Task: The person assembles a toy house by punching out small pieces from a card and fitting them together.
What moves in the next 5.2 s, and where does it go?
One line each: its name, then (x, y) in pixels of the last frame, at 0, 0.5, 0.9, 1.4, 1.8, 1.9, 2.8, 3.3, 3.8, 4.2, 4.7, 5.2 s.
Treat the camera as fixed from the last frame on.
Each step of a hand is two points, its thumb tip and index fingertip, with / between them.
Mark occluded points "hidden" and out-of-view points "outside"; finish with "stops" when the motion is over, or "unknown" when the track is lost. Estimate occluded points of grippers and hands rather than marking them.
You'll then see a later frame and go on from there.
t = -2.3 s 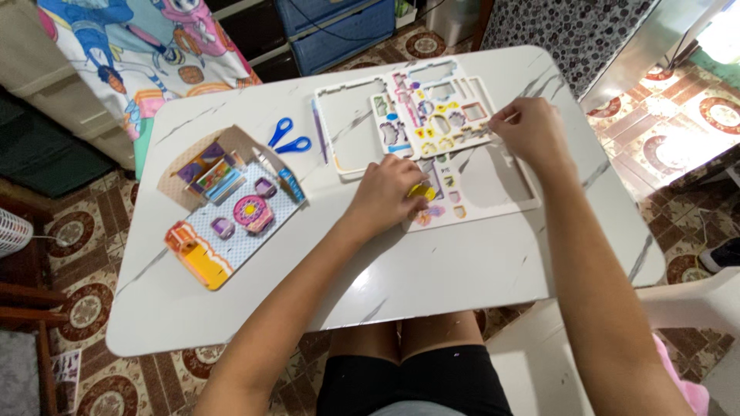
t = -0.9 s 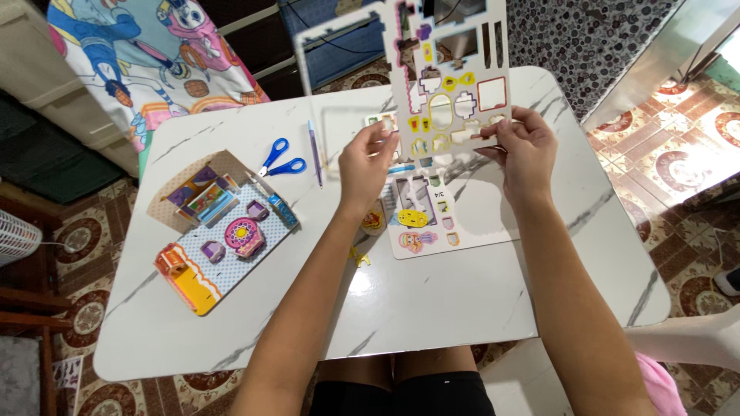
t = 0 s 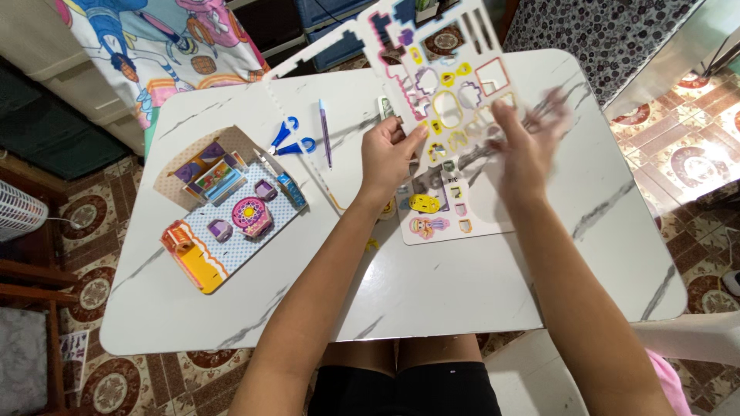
white punch-out card with two panels: (410, 98) (425, 99) (423, 98) (425, 101) (426, 99) (425, 99) (412, 100) (411, 104) (410, 102) (402, 113) (408, 118) (421, 100)
tiny yellow rectangular piece: (437, 126) (444, 136) (443, 139) (443, 143) (442, 141) (442, 141) (438, 139) (435, 142) (433, 143) (418, 189) (398, 247) (398, 247)
tiny yellow piece with red print: hidden hidden hidden hidden hidden hidden hidden hidden hidden (413, 151) (408, 162) (430, 149)
small rounded yellow piece: (465, 69) (480, 82) (480, 89) (480, 95) (479, 96) (479, 93) (467, 89) (464, 92) (465, 91) (458, 112) (467, 104) (477, 95)
small round yellow piece with dark print: (447, 80) (463, 89) (463, 95) (464, 101) (463, 101) (463, 100) (452, 96) (449, 99) (448, 98) (443, 115) (451, 109) (461, 102)
left hand: (425, 129)/(425, 125) (433, 133)/(425, 140) (434, 139)/(429, 143) (432, 142)/(426, 149) (432, 142)/(425, 149) (431, 141)/(423, 149) (425, 139)/(427, 128) (420, 140)/(422, 127) (417, 138)/(419, 129) (408, 140)/(412, 135) (406, 148)/(409, 145) (419, 137)/(423, 132)
right hand: (499, 108)/(525, 97) (455, 137)/(457, 123) (451, 144)/(458, 132) (449, 146)/(458, 139) (450, 147)/(458, 140) (451, 145)/(460, 139) (448, 145)/(448, 132) (454, 141)/(450, 131) (449, 146)/(450, 140) (442, 148)/(446, 141) (437, 153)/(446, 153) (444, 152)/(455, 144)

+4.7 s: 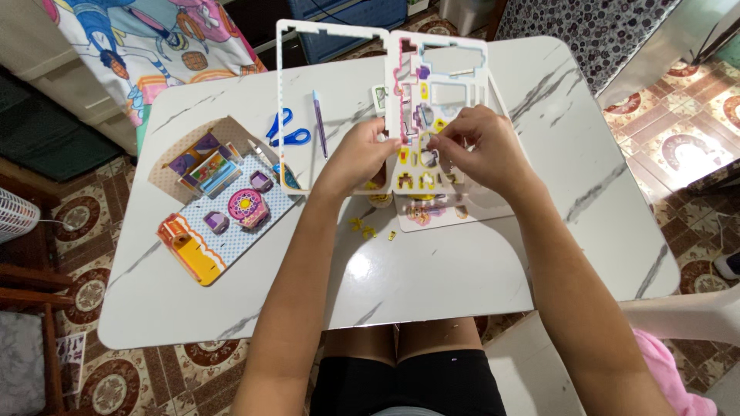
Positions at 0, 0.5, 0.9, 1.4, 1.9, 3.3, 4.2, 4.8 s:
white punch-out card with two panels: (402, 111) (415, 93) (417, 94) (418, 96) (389, 73) (329, 51) (392, 88) (390, 114)
tiny yellow piece with red print: (404, 155) (424, 142) (425, 141) (426, 144) hidden (400, 218) (386, 226) (386, 226)
small rounded yellow piece: (460, 97) (470, 88) (473, 90) (474, 96) (448, 56) hidden (456, 95) (446, 118)
small round yellow piece with dark print: (445, 102) (455, 95) (458, 96) (459, 102) (432, 67) (368, 19) (439, 99) (430, 123)
left hand: (401, 141)/(405, 138) (414, 130)/(418, 125) (415, 134)/(414, 136) (416, 139)/(417, 136) (398, 117)/(398, 115) (342, 80)/(338, 82) (394, 122)/(396, 122) (418, 130)/(422, 119)
right hand: (432, 145)/(440, 145) (439, 144)/(449, 136) (430, 145)/(447, 135) (429, 150)/(448, 143) (457, 117)/(458, 111) (407, 205)/(406, 204) (451, 108)/(474, 69) (451, 120)/(453, 119)

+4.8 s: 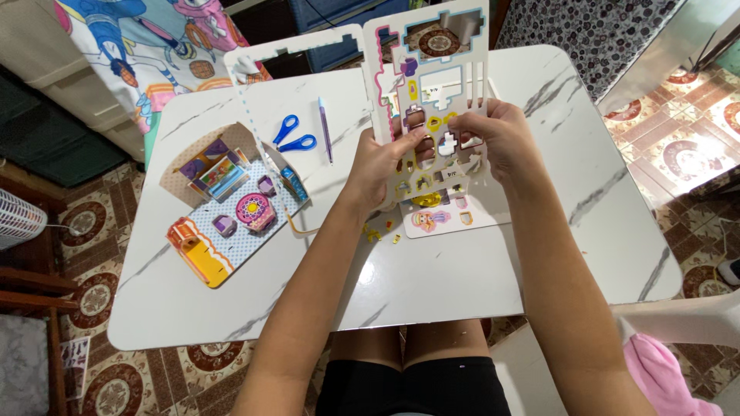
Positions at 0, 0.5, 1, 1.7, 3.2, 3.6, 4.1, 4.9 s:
white punch-out card with two panels: (395, 116) (399, 115) (383, 115) (384, 114) (349, 100) (393, 100) (399, 104) (376, 108)
small round yellow piece with dark print: (435, 124) (437, 126) (423, 117) (424, 119) (391, 100) (433, 116) (433, 122) hidden
left hand: (423, 131)/(427, 120) (425, 131)/(429, 121) (409, 123)/(413, 113) (408, 125)/(412, 117) (377, 106)/(379, 99) (419, 123)/(423, 113) (421, 126)/(425, 115) (400, 118)/(405, 109)
right hand: (455, 121)/(457, 121) (458, 121)/(460, 118) (464, 111)/(453, 115) (455, 126)/(446, 125) (439, 111)/(438, 100) (434, 119)/(461, 81) (440, 123)/(457, 102) (499, 83)/(433, 101)

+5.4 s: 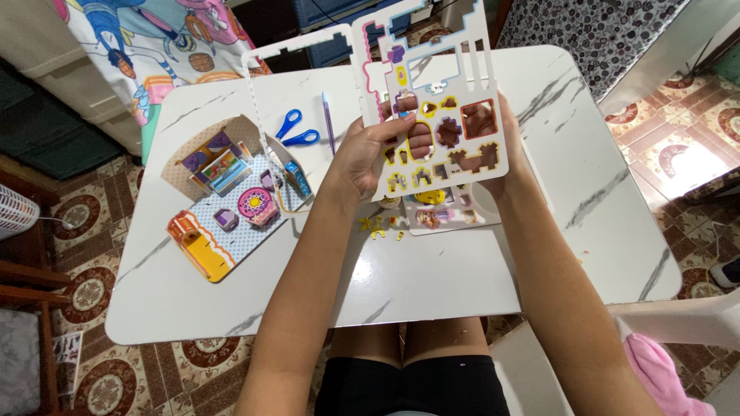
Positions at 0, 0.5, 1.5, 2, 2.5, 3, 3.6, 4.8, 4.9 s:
white punch-out card with two panels: (386, 106) (388, 107) (393, 106) (355, 84) (322, 83) (392, 98) (427, 112) (403, 111) (402, 112)
left hand: (411, 115)/(416, 105) (411, 115)/(417, 107) (419, 123)/(420, 116) (386, 95)/(367, 98) (352, 85)/(350, 73) (412, 108)/(416, 103) (444, 120)/(450, 111) (421, 118)/(428, 116) (419, 117)/(428, 116)
right hand: (494, 81)/(452, 102) (440, 123)/(436, 119) (444, 136)/(440, 118) (437, 130)/(436, 129) (397, 217)/(392, 211) (451, 95)/(445, 88) (458, 85)/(457, 90) (554, 51)/(541, 61) (547, 54)/(534, 56)

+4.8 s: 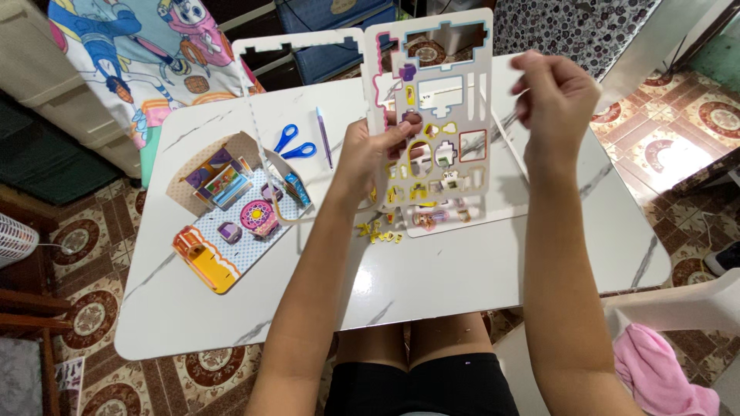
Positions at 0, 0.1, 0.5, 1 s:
white punch-out card with two panels: (391, 118) (390, 119) (403, 128) (405, 131)
left hand: (408, 124)/(415, 122) (406, 123)/(415, 122) (418, 134)/(429, 128) (419, 136)/(428, 132)
right hand: (528, 57)/(517, 67) (523, 60)/(511, 62) (473, 103)/(443, 93) (474, 112)/(448, 110)

